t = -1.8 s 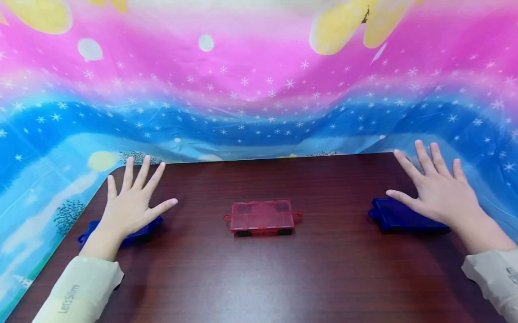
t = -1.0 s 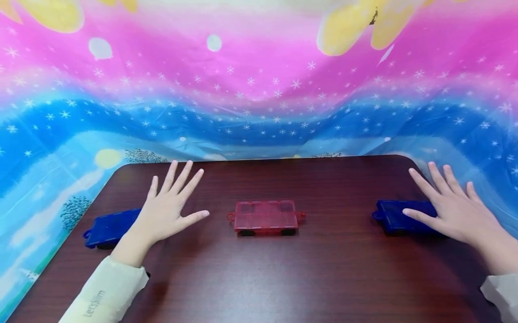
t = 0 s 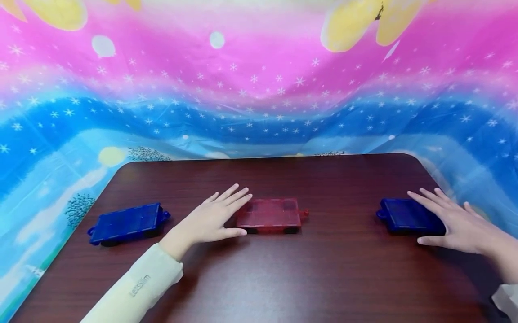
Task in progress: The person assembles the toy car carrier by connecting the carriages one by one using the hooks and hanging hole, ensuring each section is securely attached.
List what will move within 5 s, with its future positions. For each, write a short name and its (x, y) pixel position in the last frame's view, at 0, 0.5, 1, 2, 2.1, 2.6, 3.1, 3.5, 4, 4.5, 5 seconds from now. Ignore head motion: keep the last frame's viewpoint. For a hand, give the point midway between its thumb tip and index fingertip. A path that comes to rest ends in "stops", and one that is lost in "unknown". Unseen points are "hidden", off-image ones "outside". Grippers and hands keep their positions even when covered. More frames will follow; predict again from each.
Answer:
blue toy carriage: (415, 216) (414, 217) (411, 217) (384, 208) (381, 207) (365, 204) (352, 206) (345, 209) (341, 211) stops
right hand: (414, 216) (412, 217) (411, 219) (385, 210) (381, 209) (367, 206) (354, 206) (345, 210) (341, 212) stops

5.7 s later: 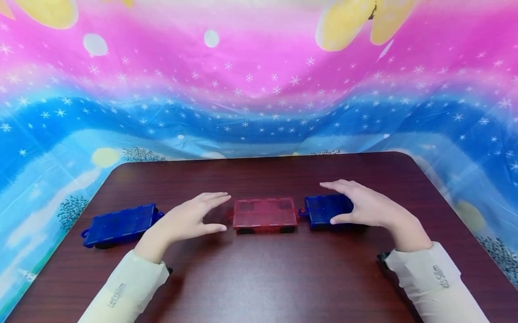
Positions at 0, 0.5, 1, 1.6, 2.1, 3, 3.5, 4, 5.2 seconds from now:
blue toy carriage: (121, 225) (121, 225) (121, 225) (123, 223) (124, 223) (141, 218) (154, 217) (172, 215) (191, 215)
left hand: (230, 213) (187, 209) (151, 216) (148, 222) (149, 222) (165, 219) (178, 218) (193, 216) (212, 216)
right hand: (329, 203) (304, 202) (282, 210) (269, 215) stops

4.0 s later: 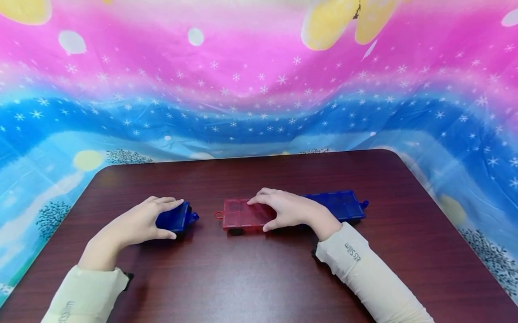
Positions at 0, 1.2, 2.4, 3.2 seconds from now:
blue toy carriage: (159, 219) (179, 218) stops
left hand: (182, 219) (201, 218) stops

